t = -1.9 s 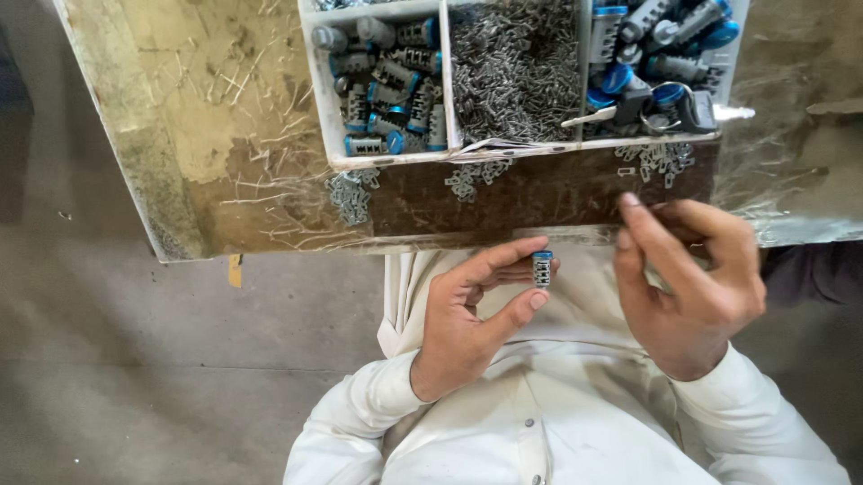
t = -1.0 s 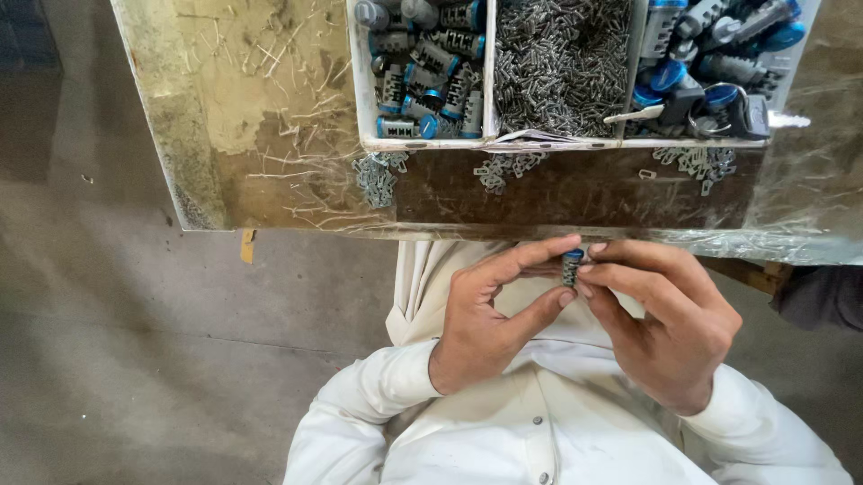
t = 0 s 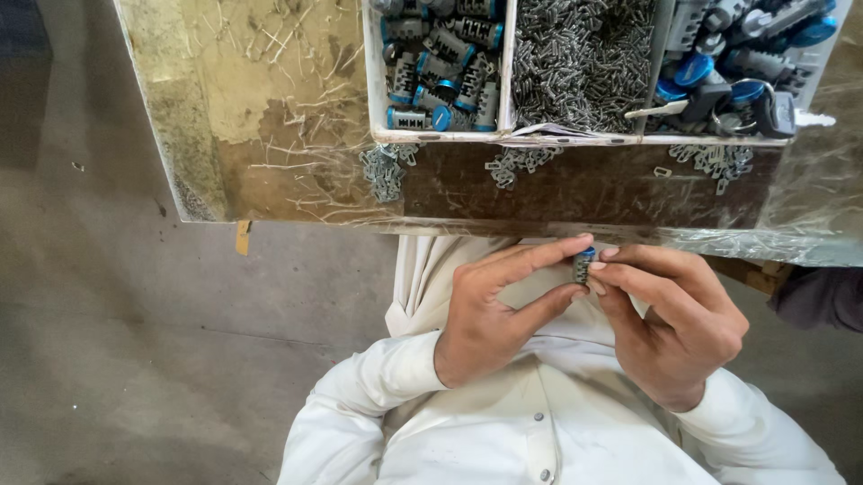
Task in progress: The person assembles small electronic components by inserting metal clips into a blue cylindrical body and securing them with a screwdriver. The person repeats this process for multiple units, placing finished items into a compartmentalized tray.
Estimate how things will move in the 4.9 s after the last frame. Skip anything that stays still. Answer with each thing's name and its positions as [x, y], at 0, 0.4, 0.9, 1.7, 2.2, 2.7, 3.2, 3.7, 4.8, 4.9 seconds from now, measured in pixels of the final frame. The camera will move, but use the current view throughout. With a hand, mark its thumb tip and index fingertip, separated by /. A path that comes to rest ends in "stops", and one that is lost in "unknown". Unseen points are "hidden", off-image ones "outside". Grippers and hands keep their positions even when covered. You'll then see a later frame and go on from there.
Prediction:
grey lock cylinder with blue cap: [583, 265] [576, 259] [572, 257] [431, 236] [480, 246] [533, 257] [533, 262] [564, 267] [581, 269] [581, 269]
small flat metal clip: [662, 171] [636, 215] [604, 269] hidden hidden hidden hidden hidden hidden hidden
left hand: [576, 297]/[581, 238] [573, 293]/[574, 236] [568, 290]/[568, 232] [441, 261]/[423, 212] [488, 277]/[474, 220] [531, 288]/[528, 226] [536, 293]/[530, 234] [564, 298]/[563, 240] [575, 303]/[579, 240] [569, 302]/[577, 238]
right hand: [595, 272]/[607, 259] [648, 224]/[668, 191] [624, 271]/[636, 261] [456, 210]/[422, 165] [512, 247]/[504, 227] [547, 271]/[556, 259] [656, 249]/[653, 223] [682, 237]/[698, 225] [607, 278]/[610, 259] [615, 278]/[615, 256]

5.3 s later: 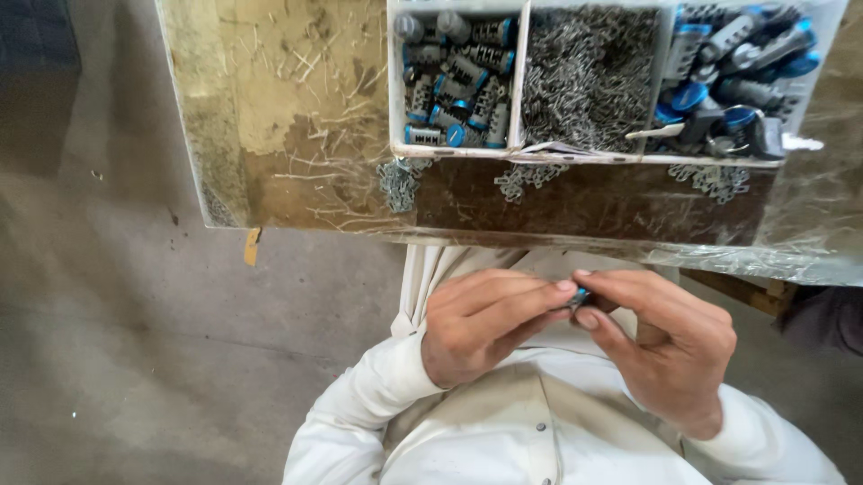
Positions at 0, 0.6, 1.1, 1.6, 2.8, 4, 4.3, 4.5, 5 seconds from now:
grey lock cylinder with blue cap: [574, 298] [542, 280] [552, 287] hidden hidden hidden hidden hidden hidden
grey lock cylinder with blue cap: [453, 26] [453, 26] [453, 26] hidden [555, 222] [598, 45] [593, 55] [593, 53] [588, 61]
bunch of black-headed keys: [728, 133] [666, 300] [602, 286] hidden hidden hidden hidden hidden hidden
left hand: [553, 320]/[563, 289] [536, 298]/[540, 269] [549, 307]/[551, 267] [436, 51]/[453, 24] [561, 259]/[574, 189] [580, 107]/[610, 20] [582, 105]/[616, 15] [584, 112]/[615, 14] [584, 118]/[614, 18]
right hand: [577, 306]/[590, 268] [677, 267]/[670, 245] [571, 293]/[576, 266] [647, 248]/[656, 204] [629, 203]/[662, 156] [634, 124]/[661, 107] [635, 122]/[657, 106] [634, 121]/[655, 108] [625, 120]/[644, 99]

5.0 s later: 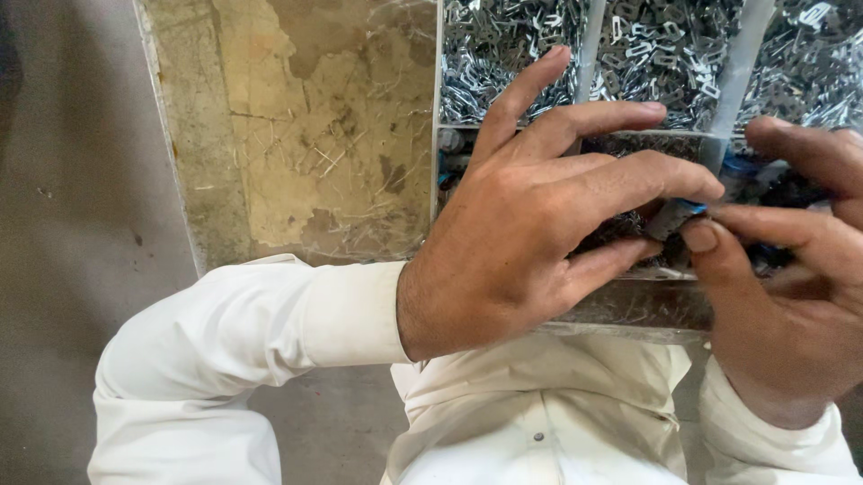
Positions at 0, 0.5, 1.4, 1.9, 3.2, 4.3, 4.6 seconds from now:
left hand: [652, 258]/[716, 187] [660, 256]/[722, 188] [663, 262]/[725, 194] [659, 255]/[718, 185] [654, 248]/[716, 178] [658, 259]/[717, 202] [651, 262]/[713, 206]
right hand: [680, 227]/[708, 217] [674, 230]/[711, 218] [689, 242]/[720, 233] [687, 247]/[704, 236] [690, 241]/[704, 230] [696, 250]/[715, 242] [682, 249]/[708, 244]

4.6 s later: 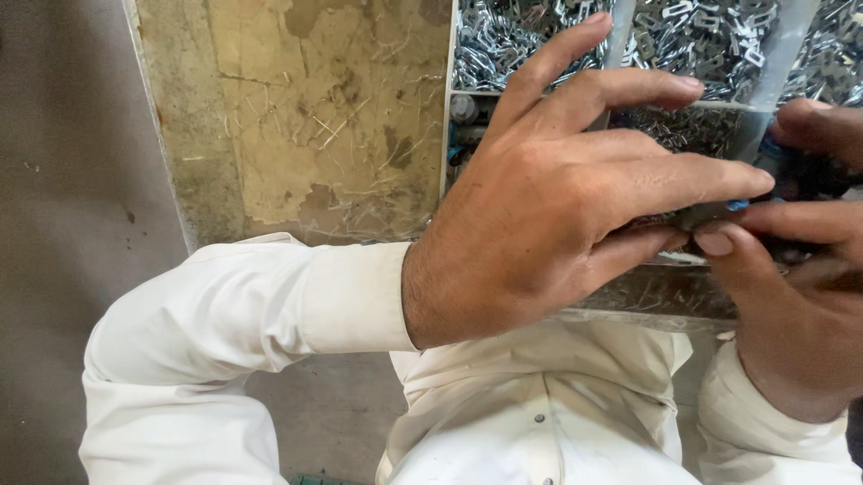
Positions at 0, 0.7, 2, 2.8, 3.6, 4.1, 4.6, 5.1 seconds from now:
grey lock cylinder with blue cap: [709, 213] [709, 208] [712, 219] outside [616, 415] [619, 418] [613, 400] [516, 348]
bunch of black-headed keys on a ring: hidden hidden hidden hidden outside [862, 286] [802, 282] [809, 293]
left hand: [678, 244]/[760, 182] [684, 239]/[766, 171] [682, 242]/[766, 186] outside [610, 441]/[624, 393] [612, 448]/[630, 397] [605, 430]/[621, 381] [519, 376]/[513, 321]
right hand: [703, 230]/[733, 225] [727, 218]/[743, 216] [710, 228]/[738, 232] outside outside [840, 283]/outside [812, 268]/[834, 267] [561, 356]/[554, 345]

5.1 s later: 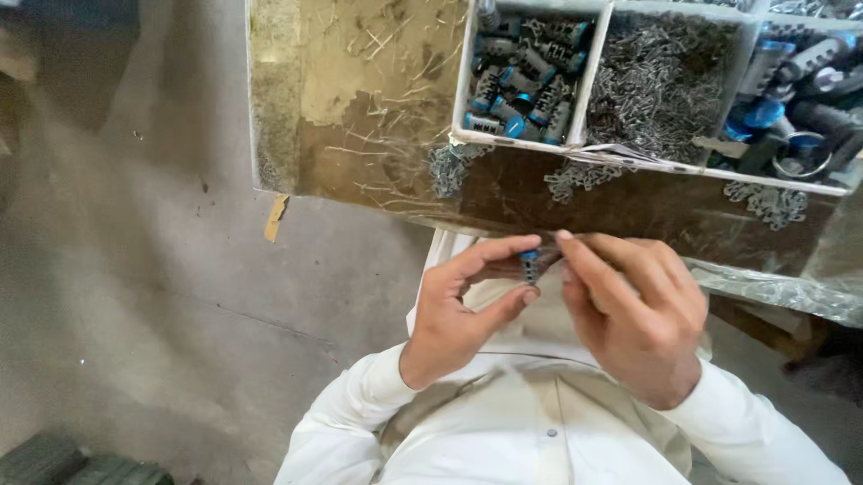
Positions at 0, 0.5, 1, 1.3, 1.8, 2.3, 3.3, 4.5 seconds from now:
grey lock cylinder with blue cap: [530, 267] [466, 245] [483, 247] [553, 274] [582, 289] [585, 289] [602, 291] [567, 277]
left hand: [530, 296]/[529, 240] [476, 271]/[463, 222] [491, 272]/[480, 221] [553, 305]/[552, 246] [575, 320]/[589, 262] [580, 321]/[593, 262] [597, 322]/[606, 267] [567, 310]/[569, 252]
right hand: [572, 263]/[564, 233] [521, 215]/[505, 177] [543, 247]/[548, 231] [574, 280]/[588, 261] [597, 294]/[609, 282] [605, 300]/[603, 279] [689, 272]/[699, 252] [630, 247]/[627, 209]

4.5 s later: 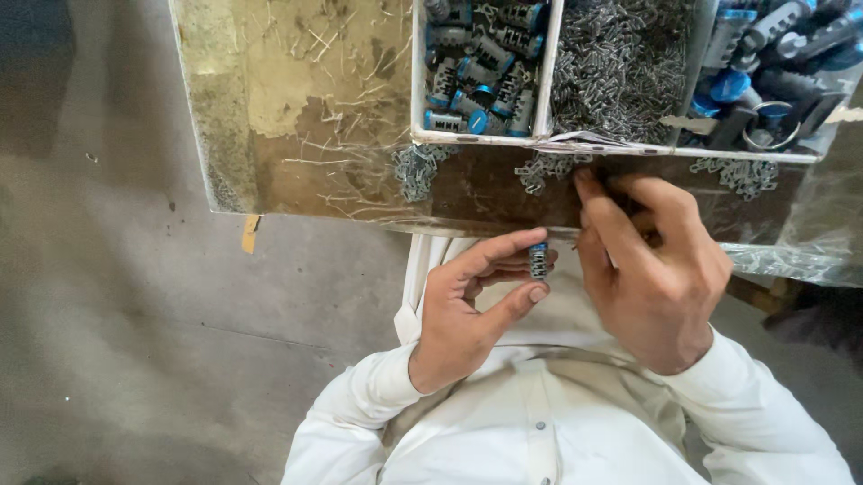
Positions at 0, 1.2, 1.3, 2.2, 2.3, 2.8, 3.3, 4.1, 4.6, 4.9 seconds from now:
grey lock cylinder with blue cap: [538, 261] [556, 265] [551, 266] [485, 257] [516, 264] [537, 270] [548, 269] [567, 273] stops
small flat metal clip: hidden hidden hidden [508, 256] [533, 264] hidden hidden hidden hidden hidden
left hand: [542, 295]/[537, 236] [554, 297]/[557, 237] [546, 298]/[547, 238] [495, 288]/[481, 230] [517, 296]/[510, 238] [537, 300]/[538, 240] [550, 303]/[549, 243] [571, 309]/[568, 250] stops
right hand: [596, 224]/[588, 187] [580, 276]/[579, 257] [580, 273]/[572, 256] [533, 266]/[532, 251] [553, 268]/[559, 254] [556, 277]/[560, 259] [680, 223]/[683, 196] [594, 277]/[605, 260] [589, 289]/[600, 274] [580, 289]/[588, 274]

